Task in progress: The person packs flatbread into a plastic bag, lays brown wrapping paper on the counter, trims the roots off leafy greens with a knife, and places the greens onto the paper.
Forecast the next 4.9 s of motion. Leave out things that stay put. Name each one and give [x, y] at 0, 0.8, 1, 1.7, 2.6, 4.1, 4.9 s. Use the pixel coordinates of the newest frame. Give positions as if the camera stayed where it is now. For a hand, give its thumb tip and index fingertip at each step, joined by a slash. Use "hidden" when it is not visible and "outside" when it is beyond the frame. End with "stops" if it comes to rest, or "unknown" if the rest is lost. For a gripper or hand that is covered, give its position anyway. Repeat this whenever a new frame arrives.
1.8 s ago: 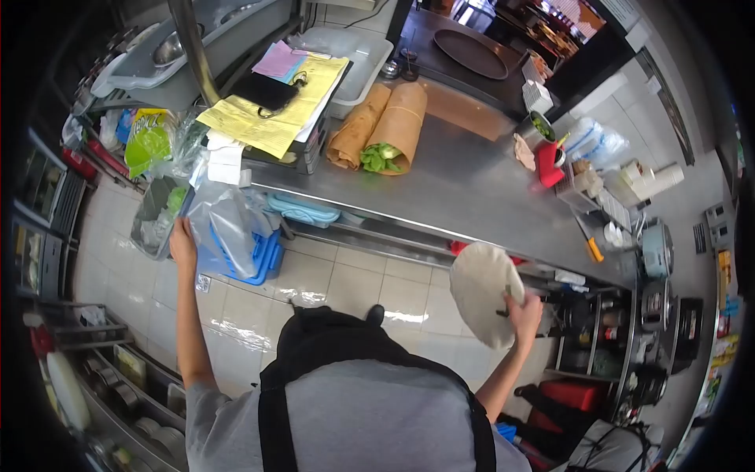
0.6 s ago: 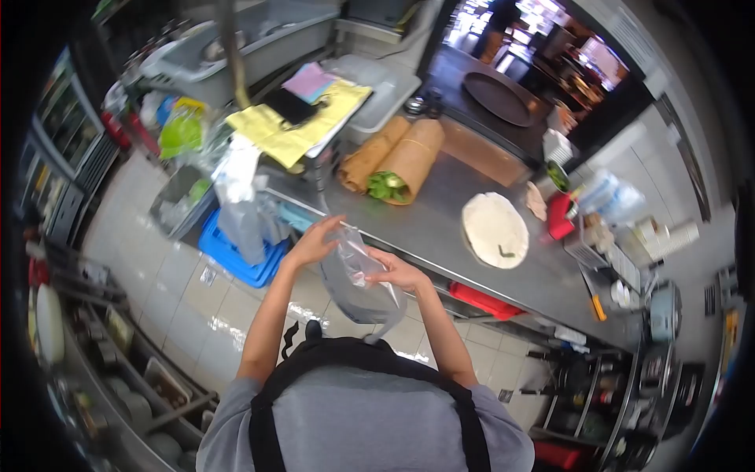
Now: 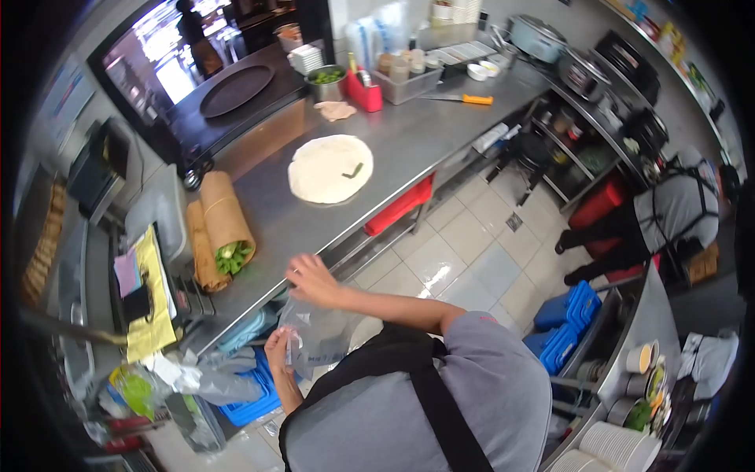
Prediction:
stack of round flatbread: [330, 169] [330, 169] [330, 169] [330, 169] [329, 168] [302, 161] [311, 139]
clear plastic bag: [314, 330] [332, 321] [321, 315] [321, 311] [346, 299] [281, 149] [294, 125]
left hand: [287, 329]/[287, 330] [308, 301]/[306, 305] [329, 305]/[328, 308] [307, 363]/[308, 349] [336, 301]/[335, 276] [425, 74]/[438, 63] [269, 173]/[273, 176]
right hand: [297, 292]/[292, 278] [353, 315]/[347, 294] [348, 314]/[348, 301] [378, 303]/[362, 296] [357, 156]/[367, 160] [334, 126]/[330, 112] [324, 118]/[320, 116]

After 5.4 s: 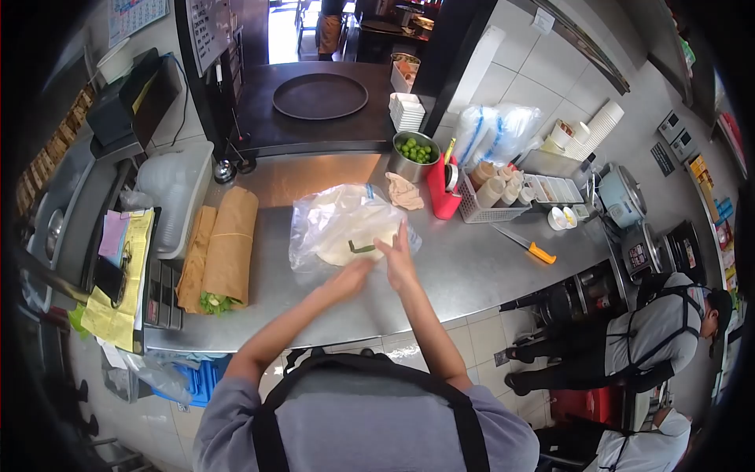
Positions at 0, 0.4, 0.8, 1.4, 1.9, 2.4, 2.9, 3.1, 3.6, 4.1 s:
clear plastic bag: [348, 231] [355, 239] [360, 248] [364, 232] [353, 234] [349, 233] [345, 235] [351, 235] stops
left hand: [365, 272]/[373, 262] [308, 296]/[303, 286] [310, 332]/[308, 303] [316, 241]/[325, 240] [378, 275]/[379, 252] [364, 251]/[370, 249] [358, 270]/[363, 244] [360, 277]/[377, 255] [365, 262]/[366, 263] [355, 239]/[359, 245]
right hand: [376, 241]/[399, 220] [400, 300]/[406, 274] [432, 321]/[449, 277] [412, 290]/[410, 288] [358, 268]/[360, 257] [393, 264]/[390, 255] [356, 240]/[349, 239] [365, 247]/[355, 244] [371, 274]/[368, 243] [383, 267]/[386, 265]

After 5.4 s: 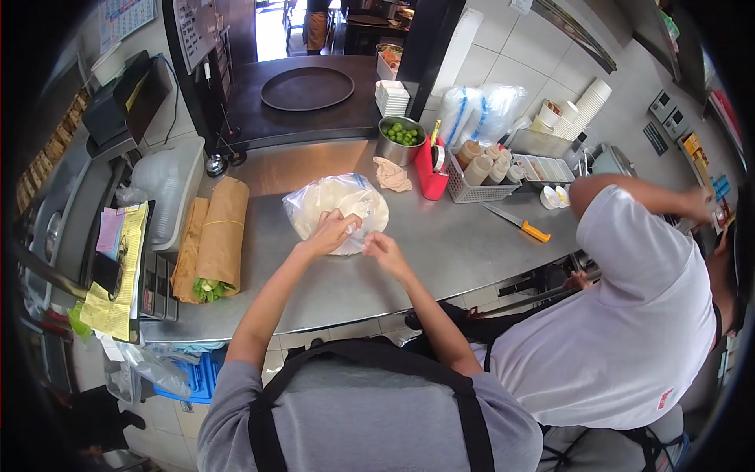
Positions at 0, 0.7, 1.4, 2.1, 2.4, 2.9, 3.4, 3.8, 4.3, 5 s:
stack of round flatbread: [340, 214] [340, 214] [340, 214] [340, 214] [340, 214] [340, 214] [343, 227] [329, 265] [335, 277] [472, 362]
clear plastic bag: [336, 214] [336, 213] [337, 215] [336, 213] [335, 214] [339, 213] [347, 228] [329, 263] [340, 275] [491, 359]
left hand: [349, 233]/[354, 229] [347, 232]/[345, 225] [345, 238]/[346, 232] [345, 236]/[344, 239] [336, 233]/[339, 234] [350, 251]/[346, 230] [335, 267]/[350, 260] [282, 291]/[280, 263] [306, 262]/[307, 258] [467, 338]/[463, 339]
right hand: [366, 243]/[364, 244] [349, 236]/[349, 233] [353, 239]/[355, 237] [351, 241]/[355, 238] [353, 249]/[356, 246] [350, 252]/[355, 241] [401, 329]/[402, 325] [386, 293]/[391, 290] [374, 280]/[375, 278] [493, 382]/[487, 375]

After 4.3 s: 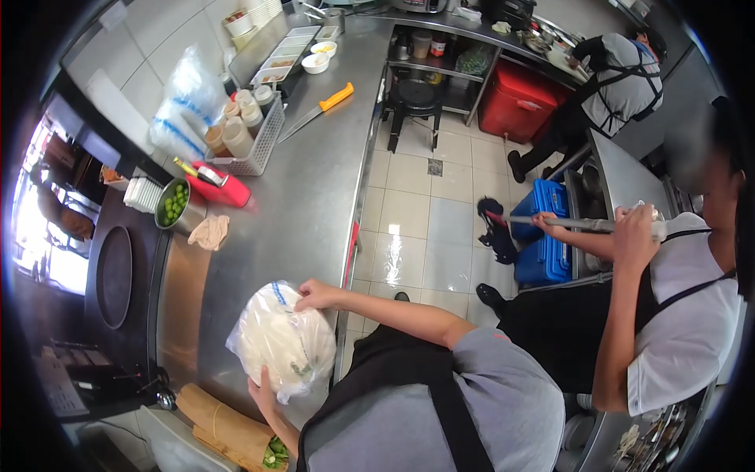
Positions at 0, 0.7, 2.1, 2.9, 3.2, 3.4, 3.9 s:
stack of round flatbread: [285, 339] [430, 237] [394, 103] hidden hidden hidden [369, 145]
clear plastic bag: [282, 340] [434, 226] [395, 96] hidden hidden hidden [369, 145]
left hand: [261, 368]/[258, 362] [398, 238]/[398, 238] [370, 127]/[370, 129] [464, 193]/[462, 202] [508, 161]/[509, 165] [510, 161]/[511, 166] [527, 179]/[525, 182]
right hand: [297, 311]/[297, 305] [462, 225]/[452, 226] [402, 95]/[397, 95] [418, 113]/[417, 117] [403, 113]/[403, 116] [405, 116]/[404, 119] [453, 137]/[451, 141]

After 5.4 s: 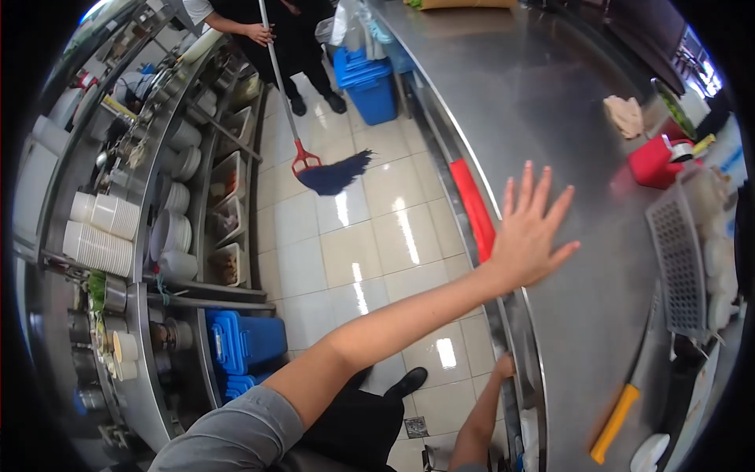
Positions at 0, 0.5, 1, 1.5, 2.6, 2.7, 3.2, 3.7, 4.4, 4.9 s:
off-white cutting board: hidden hidden hidden hidden [319, 343] [323, 316] [495, 236] [535, 238] [548, 226] [548, 226]
left hand: [575, 245]/[570, 188] [567, 249]/[565, 198] [568, 250]/[565, 202] [569, 247]/[566, 202] [208, 310]/[212, 296] [192, 313]/[199, 306] [260, 277]/[283, 268] [397, 228]/[416, 223] [263, 120]/[277, 107] [238, 153]/[241, 143]
right hand: [506, 351]/[509, 358] [517, 341]/[522, 347] [513, 335]/[520, 340] [520, 348]/[518, 341] [338, 437]/[336, 420] [336, 429]/[335, 409] [422, 354]/[436, 334] [433, 337]/[419, 314] [334, 165]/[343, 169] [344, 159]/[357, 157]

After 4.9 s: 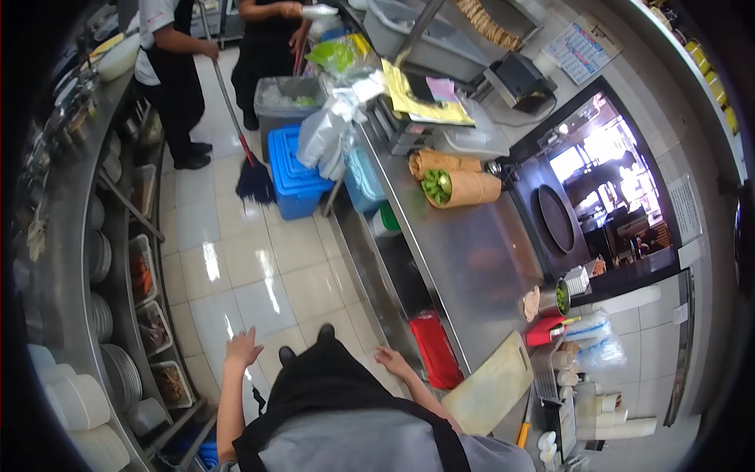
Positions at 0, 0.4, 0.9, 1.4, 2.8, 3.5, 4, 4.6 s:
pack of red plastic bags: [435, 349] [435, 349] [432, 348] [441, 345] [456, 338] [462, 339] stops
left hand: [262, 349]/[251, 329] [295, 355]/[289, 336] [304, 357]/[304, 339] [352, 376]/[349, 362] [443, 344]/[443, 341] [436, 348]/[432, 340] [425, 349]/[422, 345] [432, 344]/[421, 336]
right hand: [374, 356]/[375, 347] [422, 314]/[412, 320] [444, 355]/[427, 345] [461, 353]/[452, 346] [440, 350]/[445, 348] [447, 344]/[450, 347] stops

